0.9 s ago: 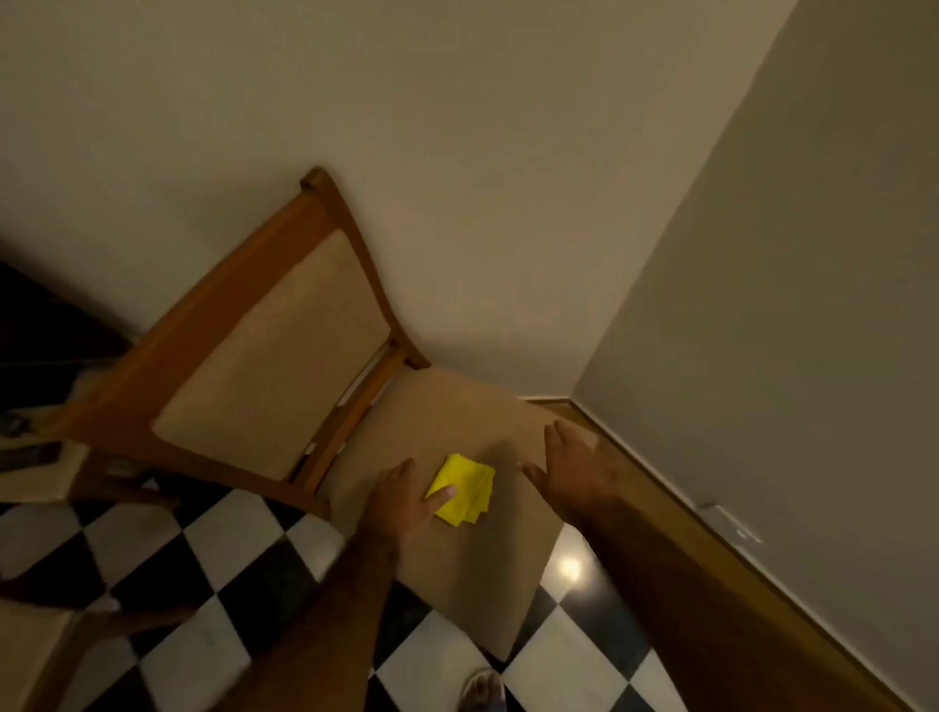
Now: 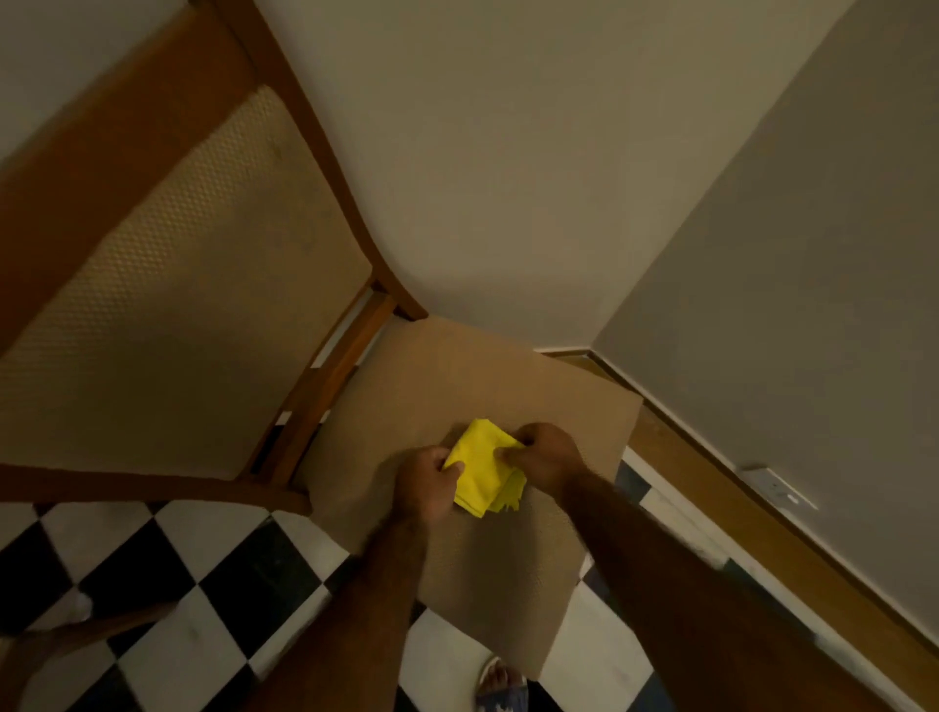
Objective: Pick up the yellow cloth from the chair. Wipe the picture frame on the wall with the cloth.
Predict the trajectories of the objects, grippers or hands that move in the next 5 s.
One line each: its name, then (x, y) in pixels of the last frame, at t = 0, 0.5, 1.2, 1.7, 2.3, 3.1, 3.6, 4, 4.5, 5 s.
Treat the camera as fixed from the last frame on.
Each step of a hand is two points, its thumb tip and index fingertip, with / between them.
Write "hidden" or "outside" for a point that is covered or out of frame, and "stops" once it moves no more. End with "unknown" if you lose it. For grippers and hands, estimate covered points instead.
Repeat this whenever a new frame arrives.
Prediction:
folded yellow cloth: (486, 468) outside hidden hidden hidden hidden hidden hidden hidden hidden
left hand: (462, 464)/(458, 469) (869, 108)/(845, 87) unknown
right hand: (498, 452)/(504, 446) outside unknown

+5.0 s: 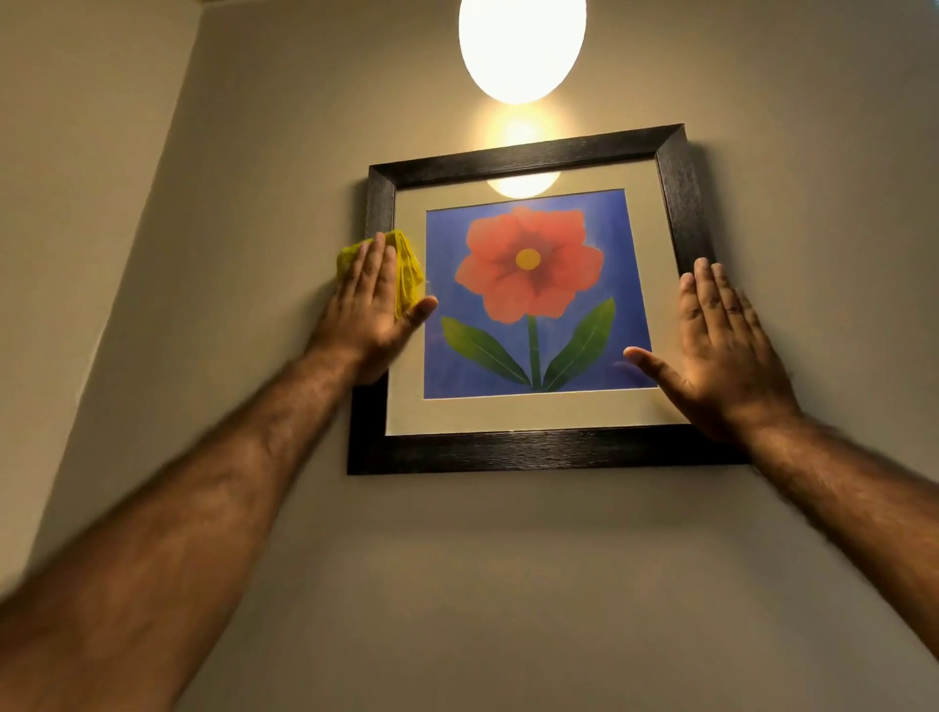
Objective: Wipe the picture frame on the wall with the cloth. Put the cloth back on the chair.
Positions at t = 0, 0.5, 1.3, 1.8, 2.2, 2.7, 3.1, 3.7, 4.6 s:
folded yellow cloth: (381, 273) (371, 404) (374, 365) (380, 279) (377, 295) (377, 399) (370, 398) (364, 406) outside
left hand: (429, 298)/(383, 244) (428, 452)/(383, 374) (437, 411)/(381, 335) (442, 309)/(382, 247) (439, 343)/(381, 276) (363, 405)/(378, 359) (358, 395)/(304, 377) (353, 391)/(325, 398) outside
right hand: (632, 351)/(696, 276) (631, 351)/(695, 276) (632, 350)/(697, 276) (633, 350)/(698, 274) (632, 351)/(697, 275) (633, 350)/(696, 276) (634, 348)/(698, 276) (360, 381)/(381, 318) outside

